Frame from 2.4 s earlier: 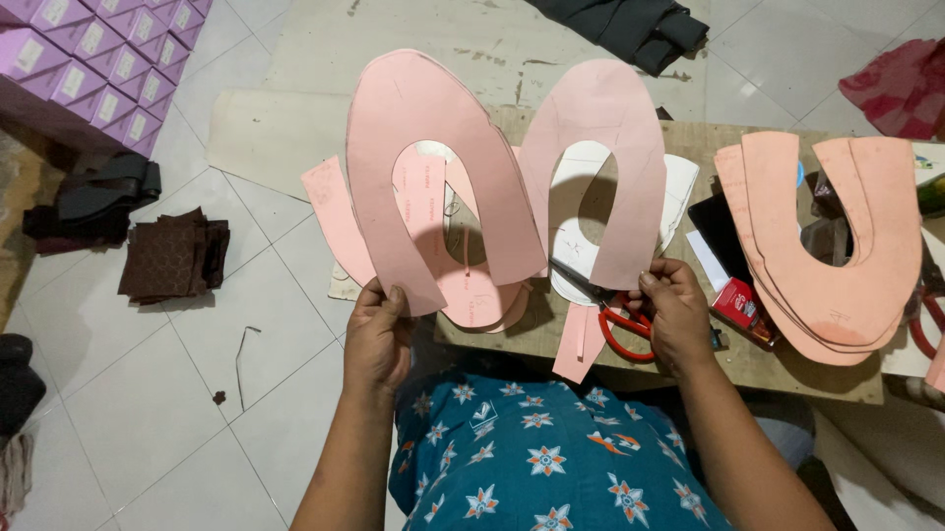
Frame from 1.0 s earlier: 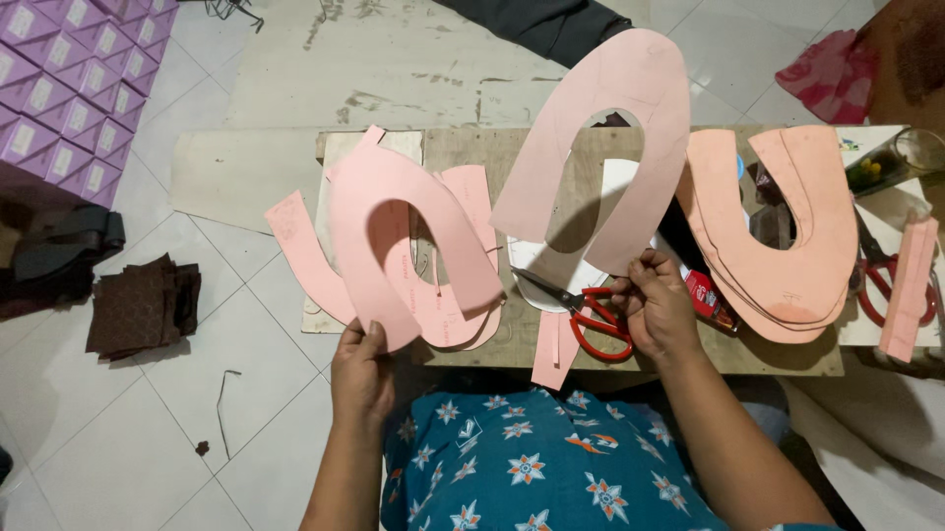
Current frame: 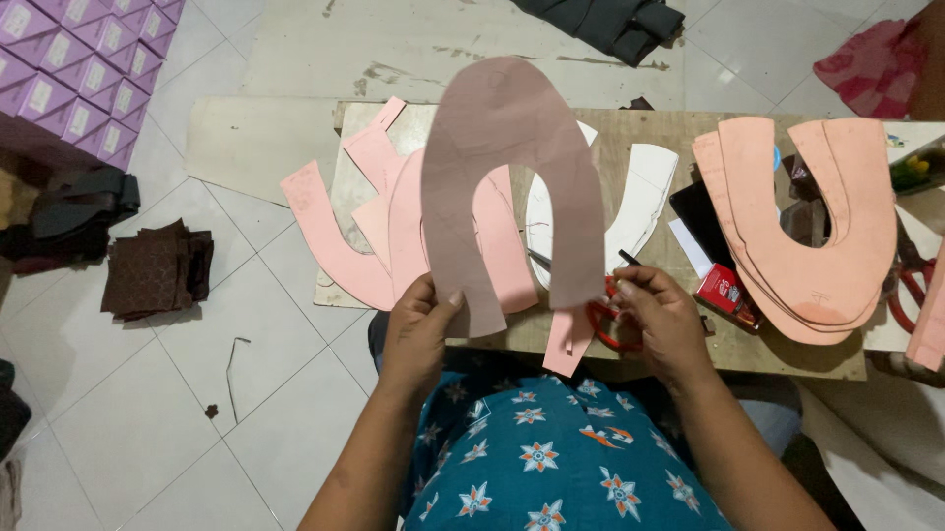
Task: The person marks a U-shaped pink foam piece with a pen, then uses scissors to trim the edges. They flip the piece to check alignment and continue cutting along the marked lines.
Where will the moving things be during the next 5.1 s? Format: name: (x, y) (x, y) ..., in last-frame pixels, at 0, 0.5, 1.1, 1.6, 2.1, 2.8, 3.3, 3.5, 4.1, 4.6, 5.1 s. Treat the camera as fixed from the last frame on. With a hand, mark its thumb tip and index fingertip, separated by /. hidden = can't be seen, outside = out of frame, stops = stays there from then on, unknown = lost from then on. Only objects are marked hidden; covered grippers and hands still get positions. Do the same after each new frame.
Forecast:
pale pink U-shaped piece with pen marks: (506, 127) (472, 120) (474, 123) (504, 140) (507, 144) (502, 162) (501, 139) (502, 138) (492, 140) (466, 118) (428, 40)
red-handled scissors: (600, 311) (600, 311) (600, 311) (600, 311) (600, 311) (600, 311) (600, 311) (600, 311) (600, 311) (595, 303) (597, 285)
left hand: (457, 292)/(464, 275) (443, 290)/(447, 268) (440, 293)/(448, 273) (439, 287)/(464, 280) (459, 293)/(478, 287) (468, 300)/(473, 275) (478, 307)/(481, 282) (475, 307)/(479, 281) (483, 319)/(475, 275) (467, 308)/(471, 283) (444, 260)/(449, 237)

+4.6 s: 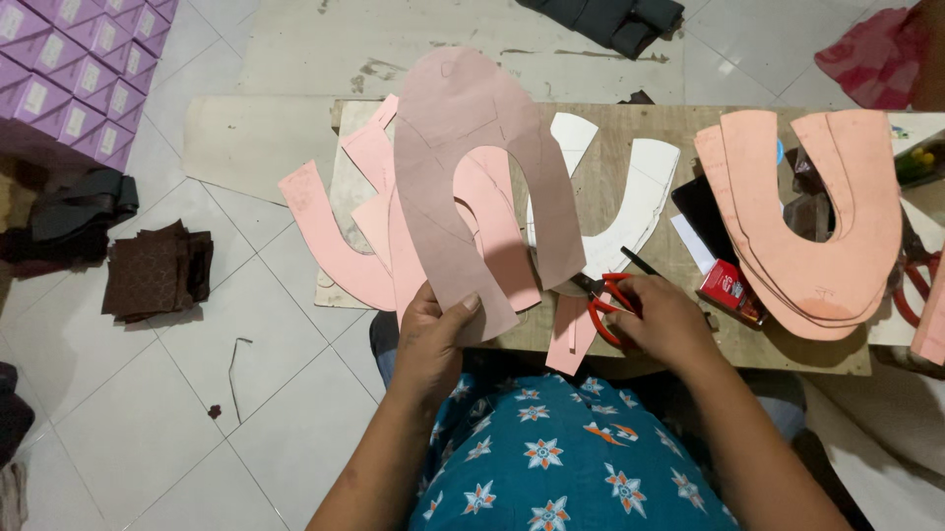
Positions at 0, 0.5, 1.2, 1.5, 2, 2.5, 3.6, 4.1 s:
pale pink U-shaped piece with pen marks: (467, 111) (429, 31) outside outside outside outside stops
red-handled scissors: (600, 292) (601, 271) (627, 306) (615, 325) (603, 323) stops
left hand: (470, 301)/(473, 276) (446, 253)/(451, 230) (485, 214)/(488, 181) (506, 231)/(512, 197) (508, 236)/(512, 201) stops
right hand: (613, 317)/(625, 286) (610, 292)/(613, 285) (610, 340)/(592, 295) (603, 357)/(566, 304) (597, 360)/(565, 312) (595, 361)/(567, 315) (592, 359)/(576, 317) (592, 354)/(577, 316)

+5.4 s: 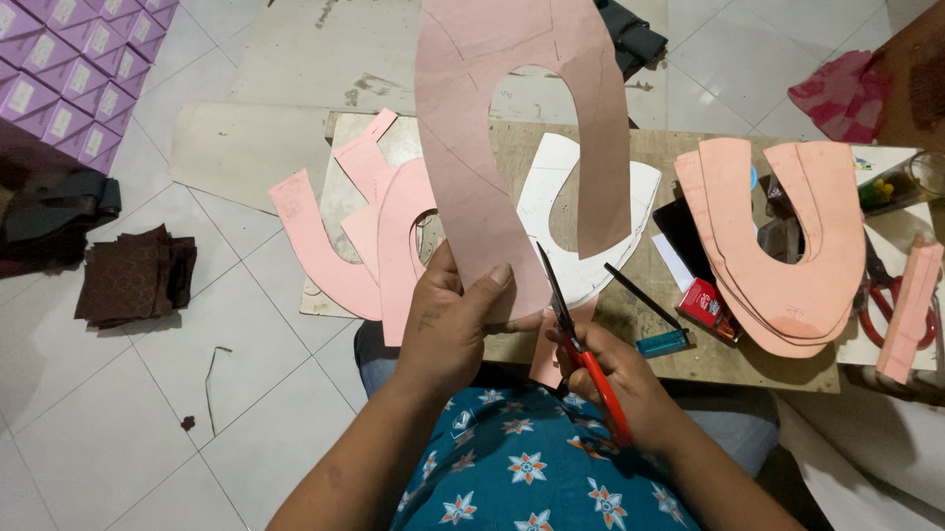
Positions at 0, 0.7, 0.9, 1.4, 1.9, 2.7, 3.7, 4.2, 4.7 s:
pale pink U-shaped piece with pen marks: (517, 32) (532, 53) (530, 54) (521, 64) (537, 72) (524, 77) (542, 98) stops
left hand: (503, 269)/(504, 233) (518, 281)/(520, 251) (516, 281)/(518, 249) (495, 269)/(500, 233) (508, 281)/(513, 246) (506, 280)/(508, 242) (515, 296)/(521, 262) stops
right hand: (570, 373)/(551, 334) (576, 370)/(560, 342) (573, 367)/(560, 342) (567, 374)/(552, 343) (571, 367)/(558, 341) (568, 361)/(557, 343) stops

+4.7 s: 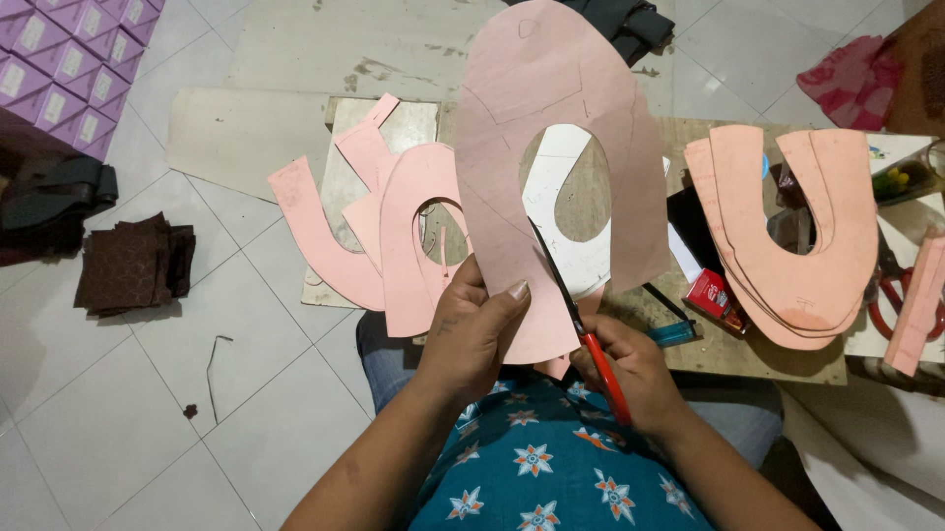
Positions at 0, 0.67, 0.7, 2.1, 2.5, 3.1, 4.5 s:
pale pink U-shaped piece with pen marks: (552, 83) (505, 68) (484, 65) (502, 73) (531, 107) (526, 115) (552, 68)
red-handled scissors: (580, 323) (581, 308) (583, 308) (675, 261) (643, 276) (638, 282) (578, 324)
left hand: (519, 288)/(523, 251) (511, 278)/(512, 254) (507, 274)/(506, 253) (465, 269)/(471, 233) (463, 253)/(465, 230) (461, 260)/(460, 233) (507, 266)/(499, 233)
right hand: (574, 348)/(562, 333) (576, 340)/(564, 329) (580, 338)/(567, 325) (656, 283)/(636, 269) (597, 312)/(606, 288) (596, 311)/(608, 289) (570, 357)/(556, 328)

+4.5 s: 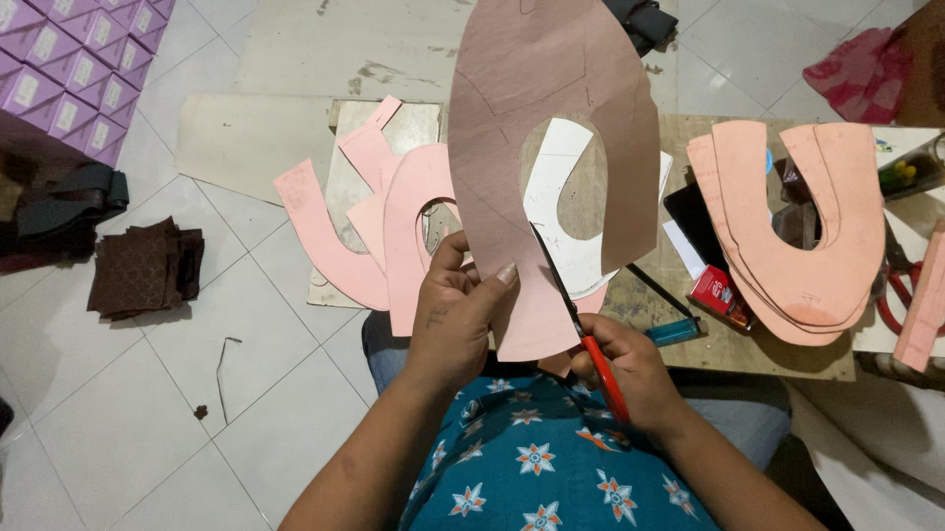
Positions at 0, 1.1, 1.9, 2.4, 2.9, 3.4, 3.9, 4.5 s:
pale pink U-shaped piece with pen marks: (549, 74) (550, 77) (544, 80) (556, 77) (547, 77) (579, 105) (488, 90) (421, 216)
red-handled scissors: (580, 326) (577, 322) (579, 324) (579, 325) (578, 325) (586, 308) (592, 372) (687, 195)
left hand: (508, 269)/(499, 236) (508, 270)/(500, 235) (510, 269)/(500, 235) (510, 267)/(501, 236) (509, 267)/(500, 234) (510, 270)/(509, 235) (479, 253)/(470, 225) (394, 250)/(417, 229)
right hand: (572, 359)/(559, 329) (570, 353)/(559, 326) (570, 353)/(560, 329) (573, 353)/(557, 334) (573, 348)/(559, 335) (583, 336)/(562, 313) (580, 403)/(563, 342) (655, 239)/(663, 201)

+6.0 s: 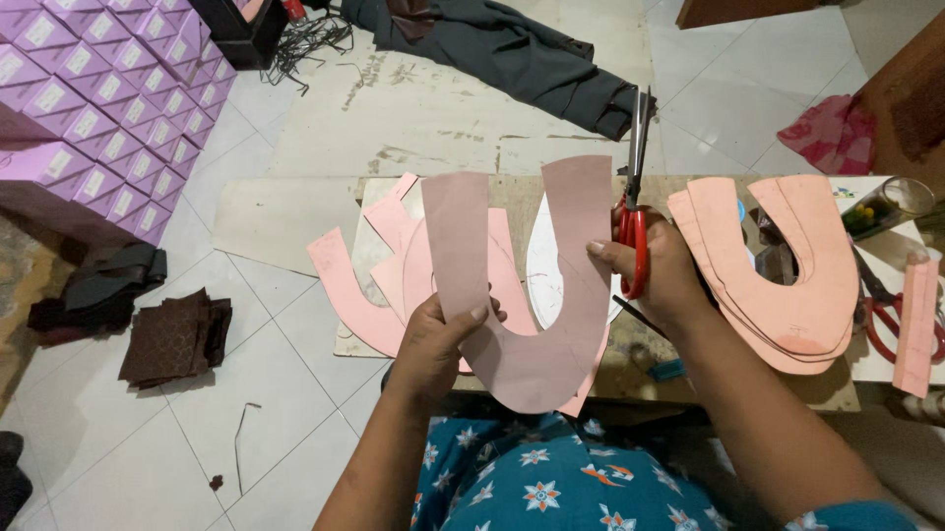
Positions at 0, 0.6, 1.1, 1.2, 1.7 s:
pale pink U-shaped piece with pen marks: (532, 369) (549, 349) (553, 266) (551, 221) (553, 155)
red-handled scissors: (632, 204) (624, 241) (680, 260) (698, 259) (703, 262)
left hand: (477, 306)/(486, 296) (454, 295)/(448, 264) (462, 303)/(466, 285) (484, 322)/(487, 309) (476, 310)/(493, 284)
right hand: (596, 248)/(604, 227) (614, 273)/(610, 254) (663, 300)/(640, 280) (675, 294)/(656, 273) (652, 306)/(655, 277)

